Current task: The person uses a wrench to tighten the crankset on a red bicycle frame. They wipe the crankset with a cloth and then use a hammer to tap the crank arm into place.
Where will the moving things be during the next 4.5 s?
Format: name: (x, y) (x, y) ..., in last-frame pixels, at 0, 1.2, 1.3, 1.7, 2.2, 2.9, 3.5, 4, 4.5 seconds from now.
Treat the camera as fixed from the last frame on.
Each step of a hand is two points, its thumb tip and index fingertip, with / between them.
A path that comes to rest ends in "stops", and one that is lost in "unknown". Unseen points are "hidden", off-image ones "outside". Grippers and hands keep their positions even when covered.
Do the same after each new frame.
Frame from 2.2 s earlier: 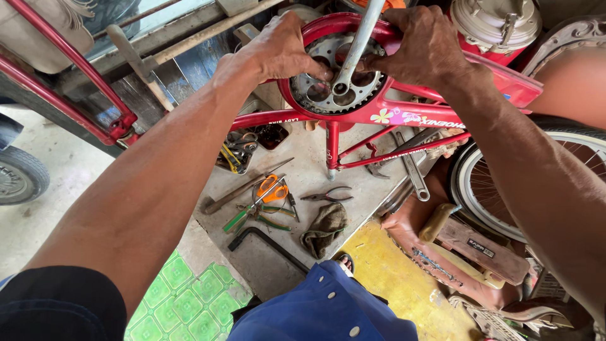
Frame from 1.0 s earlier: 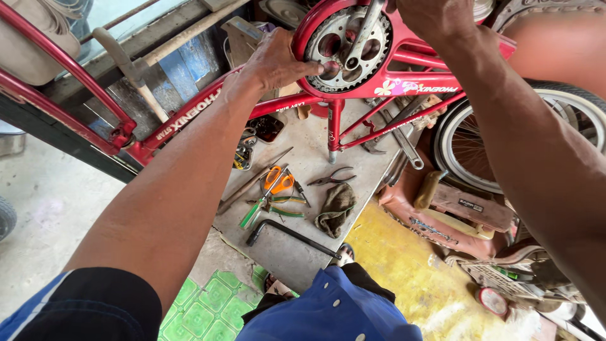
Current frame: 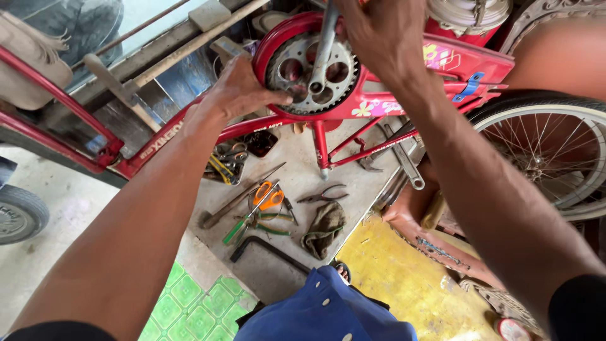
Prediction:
red bicycle frame: (317, 119) (316, 122) (318, 122) (317, 122) (317, 123) (330, 119) (351, 103) (336, 115) (351, 102)
silver crank arm with chainring: (315, 84) (314, 87) (315, 87) (325, 82) (327, 80) (323, 79) (322, 79) (322, 76) (324, 74)
left hand: (289, 104)/(278, 72) outside/(337, 10) outside/(337, 9) outside/(334, 8) outside/(334, 6) outside/(275, 19) outside/(270, 24) outside/(286, 25) outside/(294, 21)
right hand: outside/(357, 9) (491, 103)/(492, 89) (492, 102)/(494, 88) (494, 104)/(485, 91) (494, 105)/(495, 88) (488, 105)/(481, 107) (495, 95)/(475, 100) (487, 95)/(487, 101) (505, 73)/(482, 73)

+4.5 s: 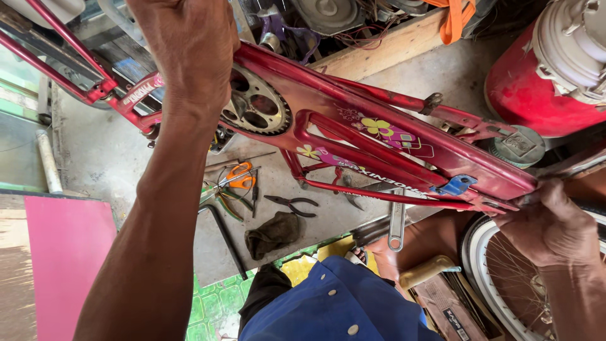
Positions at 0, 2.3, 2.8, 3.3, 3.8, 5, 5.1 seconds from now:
red bicycle frame: (282, 142) (269, 134) (258, 136) (263, 133) (267, 131) (254, 127) (253, 128)
silver crank arm with chainring: (242, 102) (250, 93) (242, 95) (252, 88) (260, 82) (255, 78) (250, 78)
claw hammer: (381, 188) (381, 188) (405, 218) (334, 216) (263, 171) (271, 167) (266, 170)
left hand: outside/(208, 29) (272, 24)/(269, 17) (257, 27)/(258, 17) unknown
right hand: (556, 187)/(532, 168) (388, 200)/(387, 172) (379, 210)/(384, 195) (336, 211)/(342, 200) (279, 165)/(283, 148) (284, 169)/(280, 149) (282, 168)/(276, 142)

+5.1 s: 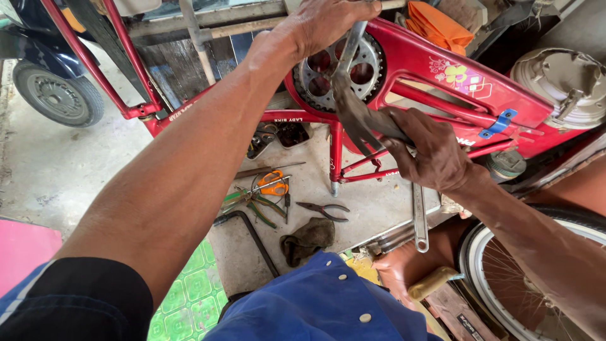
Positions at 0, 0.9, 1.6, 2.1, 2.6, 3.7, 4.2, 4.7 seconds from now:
red bicycle frame: (331, 117) (326, 115) (336, 118) (344, 128) (362, 131) (362, 131) (354, 128) (356, 128)
silver crank arm with chainring: (340, 74) (335, 76) (334, 79) (348, 90) (363, 95) (382, 100) (381, 87) (367, 91)
claw hammer: (393, 128) (377, 129) (424, 204) (415, 201) (405, 202) stops
left hand: (376, 10)/(364, 12) (366, 7)/(350, 11) (364, 14)/(352, 16) (373, 36)/(364, 46) (417, 40)/(405, 42) (422, 63)/(408, 48) (382, 67)/(379, 14) (349, 101)/(343, 87)
right hand: (384, 138)/(386, 113) (365, 142)/(364, 121) (399, 213)/(396, 193) (386, 210)/(384, 194) (382, 203)/(394, 191) (421, 185)/(416, 180) (408, 44)/(423, 17) (409, 5)/(403, 7)

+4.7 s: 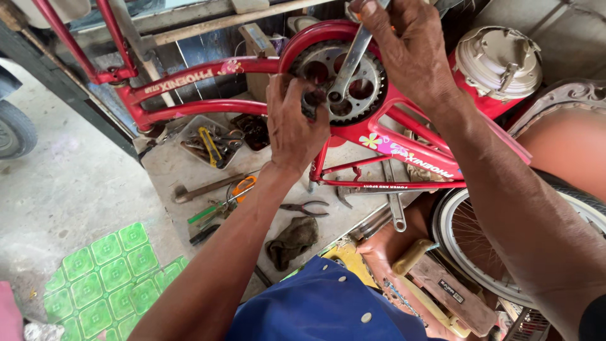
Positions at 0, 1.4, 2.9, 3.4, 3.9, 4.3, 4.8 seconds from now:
left hand: (318, 104)/(312, 91) (294, 91)/(282, 65) (299, 87)/(291, 78) (300, 84)/(290, 81) (300, 84)/(289, 81) (302, 88)/(291, 80) (309, 101)/(302, 93)
right hand: (368, 9)/(361, 9) (376, 11)/(371, 19) (365, 42)/(374, 29) (370, 44)/(375, 25) (374, 56)/(380, 27) (380, 82)/(389, 19) (388, 83)/(397, 40)

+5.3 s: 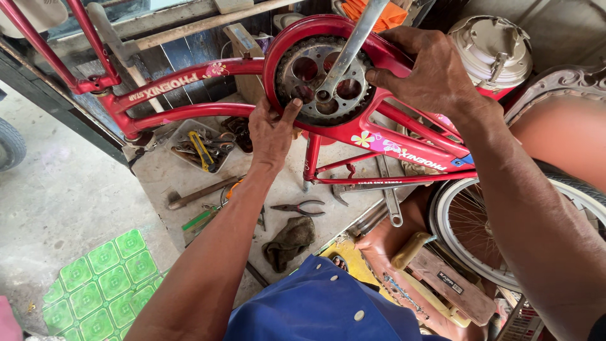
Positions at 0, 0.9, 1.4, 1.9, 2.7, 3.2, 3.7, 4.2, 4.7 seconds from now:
red bicycle frame: (316, 130) (316, 129) (317, 127) (315, 127) (315, 128) (316, 129) (354, 128) stops
left hand: (299, 101)/(289, 95) (293, 99)/(291, 98) (289, 111)/(282, 103) (294, 95)/(288, 92) (291, 95)/(287, 95) (293, 100)/(285, 100) (268, 128)/(260, 128) (235, 170)/(236, 169) (267, 193)/(263, 188)
right hand: (373, 77)/(379, 38) (371, 79)/(381, 40) (380, 78)/(393, 33) (376, 71)/(386, 37) (376, 73)/(387, 38) (392, 53)/(402, 22) (388, 82)/(387, 74) (320, 160)/(319, 157) (302, 208)/(304, 202)

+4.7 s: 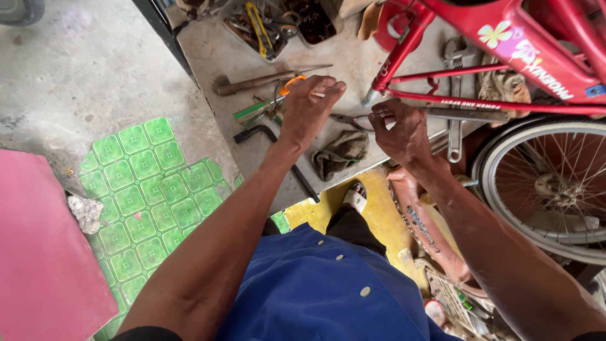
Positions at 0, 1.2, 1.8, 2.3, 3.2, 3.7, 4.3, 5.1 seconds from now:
dirty olive cloth: (340, 154) (357, 130) (329, 142) (327, 143) (326, 111) (341, 110) (332, 119) (332, 119)
left hand: (342, 87)/(333, 83) (336, 135)/(319, 123) (315, 137)/(311, 127) (312, 138)/(313, 132) (331, 96)/(332, 93) (347, 97)/(348, 91) (439, 6)/outside outside
right hand: (373, 115)/(375, 108) (371, 100)/(367, 99) (363, 136)/(358, 128) (350, 132)/(351, 127) (341, 103)/(344, 87) (361, 92)/(362, 83) (466, 14)/(478, 9) outside

